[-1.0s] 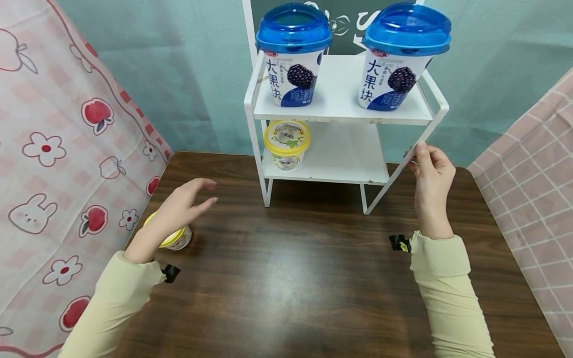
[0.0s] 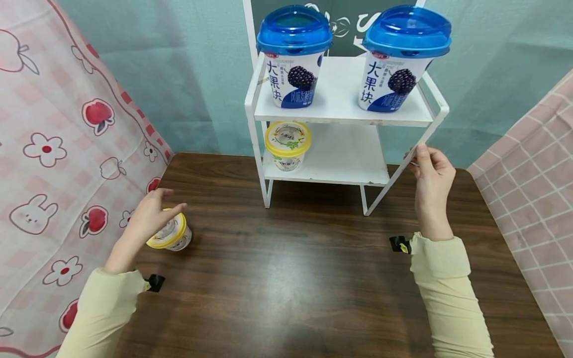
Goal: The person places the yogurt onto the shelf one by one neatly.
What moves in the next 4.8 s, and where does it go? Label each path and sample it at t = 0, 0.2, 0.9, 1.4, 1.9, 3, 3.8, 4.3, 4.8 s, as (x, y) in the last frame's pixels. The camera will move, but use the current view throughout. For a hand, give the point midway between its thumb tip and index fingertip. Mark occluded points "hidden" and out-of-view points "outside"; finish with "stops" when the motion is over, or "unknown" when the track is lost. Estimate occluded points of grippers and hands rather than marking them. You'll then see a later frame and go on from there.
small yogurt cup with yellow lid: (169, 231) (169, 231) (169, 230) (170, 229) (179, 225) (194, 211) (196, 206) stops
left hand: (180, 199) (176, 203) (170, 225) (168, 228) (175, 224) (192, 209) stops

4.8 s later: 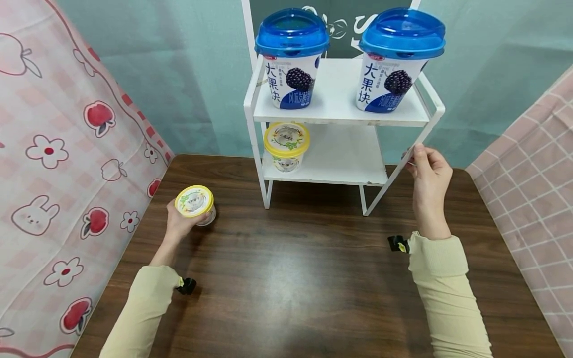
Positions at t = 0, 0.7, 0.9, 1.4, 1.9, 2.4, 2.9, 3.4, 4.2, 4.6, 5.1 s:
small yogurt cup with yellow lid: (196, 205) (202, 204) (205, 203) (215, 202) (226, 202) (237, 205) (250, 208) (264, 211) (287, 214) (298, 214) (310, 211)
left hand: (194, 207) (200, 206) (203, 205) (213, 203) (225, 203) (236, 205) (250, 207) (264, 210) (289, 215) (300, 214) (312, 211)

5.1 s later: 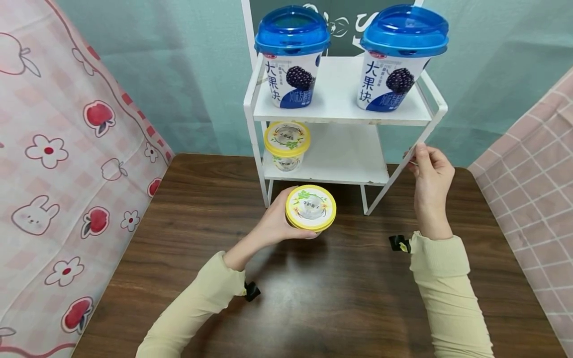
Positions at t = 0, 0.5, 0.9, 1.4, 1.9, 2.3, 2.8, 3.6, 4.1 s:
small yogurt cup with yellow lid: (311, 211) (320, 206) (330, 198) (342, 184) (350, 169) (352, 160) (354, 151) stops
left hand: (313, 211) (325, 205) (334, 197) (347, 180) (355, 165) (361, 155) (364, 146) (361, 140) (358, 146)

